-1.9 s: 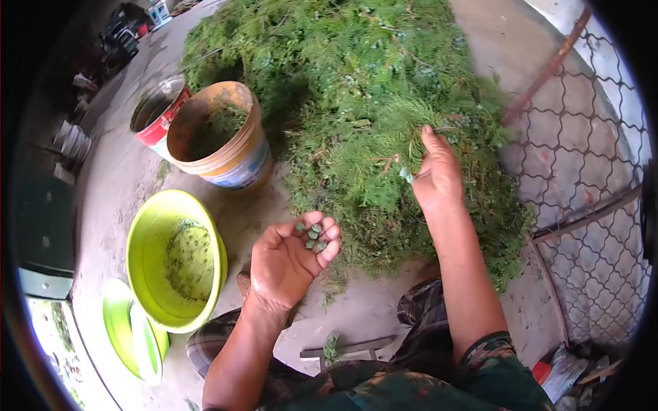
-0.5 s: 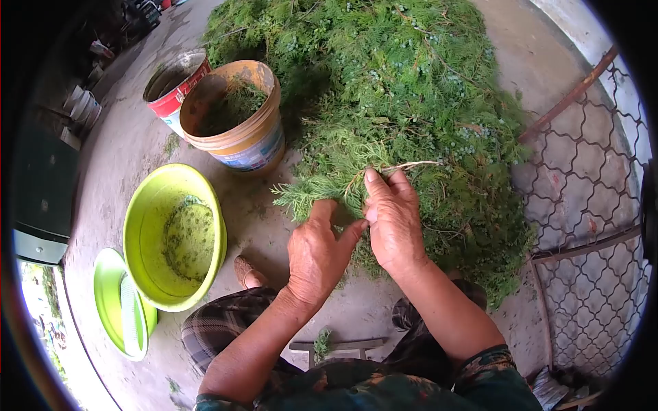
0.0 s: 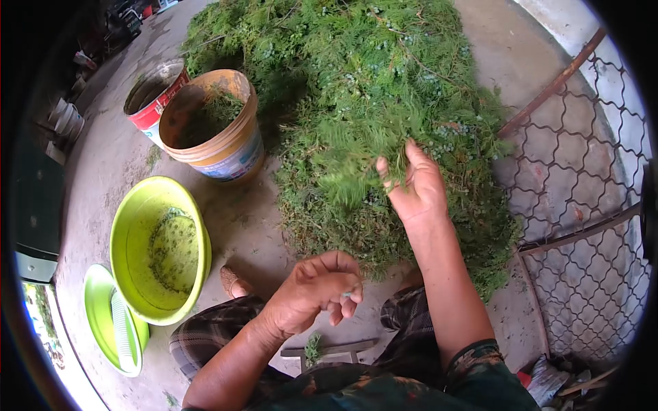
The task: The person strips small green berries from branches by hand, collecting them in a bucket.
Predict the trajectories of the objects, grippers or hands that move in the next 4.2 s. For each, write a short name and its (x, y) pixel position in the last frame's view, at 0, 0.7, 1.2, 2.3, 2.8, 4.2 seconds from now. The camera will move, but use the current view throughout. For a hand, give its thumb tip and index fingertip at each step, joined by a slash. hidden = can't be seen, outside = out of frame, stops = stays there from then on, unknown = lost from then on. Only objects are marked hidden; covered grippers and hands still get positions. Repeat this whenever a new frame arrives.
green cypress branch: (360, 162) (395, 213) (401, 205) hidden hidden hidden
left hand: (354, 280)/(356, 280) (355, 255)/(355, 250) (341, 253)/(344, 252) (354, 344)/(354, 343) (341, 345)/(342, 337) (316, 347)/(317, 343)
right hand: (410, 140)/(400, 137) (407, 152)/(394, 150) (421, 147)/(404, 144) (333, 245)/(337, 250) (89, 363)/(64, 323) (320, 275)/(319, 271)

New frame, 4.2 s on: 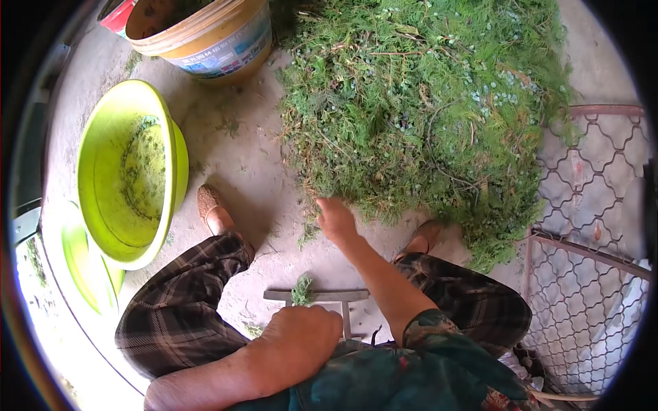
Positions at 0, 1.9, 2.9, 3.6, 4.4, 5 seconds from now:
small bunch of green berries and leaf bits: hidden hidden (323, 212) (300, 212) (301, 228) hidden
left hand: (316, 341)/(319, 334) (321, 326)/(321, 316) (267, 324)/(267, 327) (262, 328)/(263, 331) (274, 350)/(274, 348) (261, 341)/(262, 335)
right hand: (323, 210)/(322, 204) (344, 166)/(337, 171) (316, 200)/(320, 200) (308, 192)/(291, 199) (310, 205)/(289, 219) (297, 221)/(303, 222)

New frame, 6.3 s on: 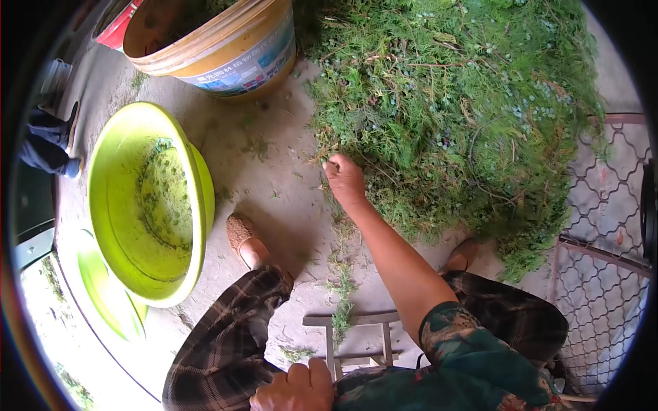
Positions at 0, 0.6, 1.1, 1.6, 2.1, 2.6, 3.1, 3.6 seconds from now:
small bunch of green berries and leaf bits: hidden (332, 185) (340, 183) (346, 182) (352, 191) (343, 194) (296, 346) hidden
left hand: (315, 379)/(316, 376) (313, 382)/(313, 383) (316, 383)/(316, 380) (311, 380)/(312, 379) (310, 380)/(310, 383) (313, 384)/(312, 387) (257, 385)/(252, 371) (284, 374)/(277, 368)
right hand: (326, 164)/(331, 168) (330, 166)/(320, 172) (336, 170)/(344, 165) (338, 183)/(342, 174) (368, 176)/(354, 179) (353, 189)/(341, 182) (303, 354)/(262, 321) (314, 367)/(260, 347)

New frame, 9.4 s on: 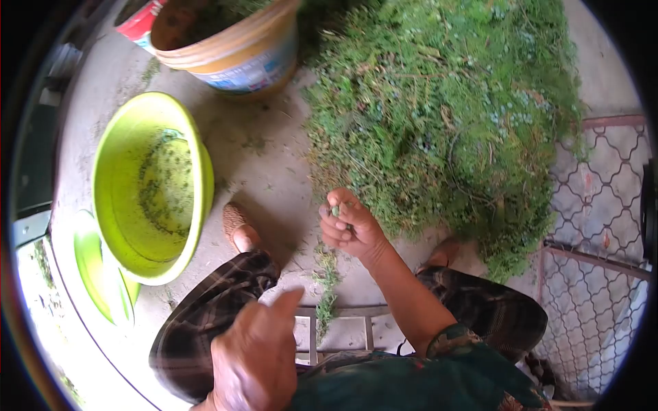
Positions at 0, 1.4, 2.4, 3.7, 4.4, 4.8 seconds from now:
handful of small green berries: (335, 212) (319, 234) hidden (372, 206) (295, 249) (283, 254)
left hand: (288, 325)/(296, 299) (264, 285)/(291, 260) (372, 358)/(384, 342) (357, 341)/(367, 322) (307, 276)/(299, 267) (301, 274)/(294, 274)
right hand: (345, 208)/(336, 205) (355, 191)/(319, 202) (359, 189)/(359, 185) (390, 178)/(356, 177) (304, 245)/(287, 230) (295, 241)/(275, 237)

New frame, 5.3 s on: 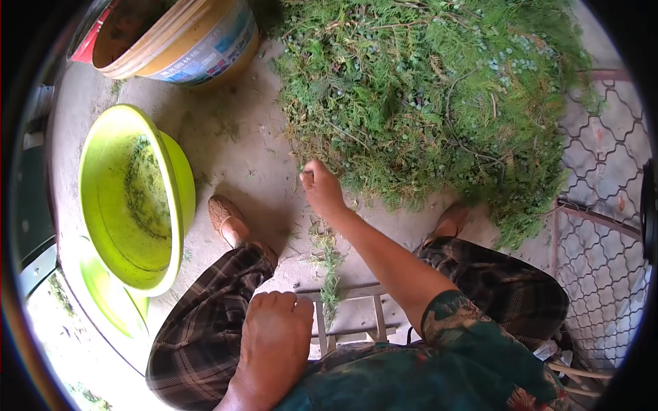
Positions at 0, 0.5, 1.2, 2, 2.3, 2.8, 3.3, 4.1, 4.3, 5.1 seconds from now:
handful of small green berries: (290, 220) (314, 198) hidden hidden hidden hidden (367, 179) hidden hidden hidden
left hand: (305, 326)/(304, 319) (316, 329)/(316, 307) (325, 331)/(326, 309) (319, 338)/(325, 317) (322, 337)/(325, 312) (322, 334)/(325, 309) (293, 368)/(295, 343) (156, 276)/(167, 269) (151, 278)/(154, 270) unknown
right hand: (301, 174)/(308, 175) (309, 184)/(309, 194) (343, 169)/(349, 161) (344, 184)/(346, 179) (354, 186)/(351, 181) (342, 173)/(344, 163) (375, 167)/(366, 165) (265, 245)/(273, 205) (278, 254)/(282, 228) unknown

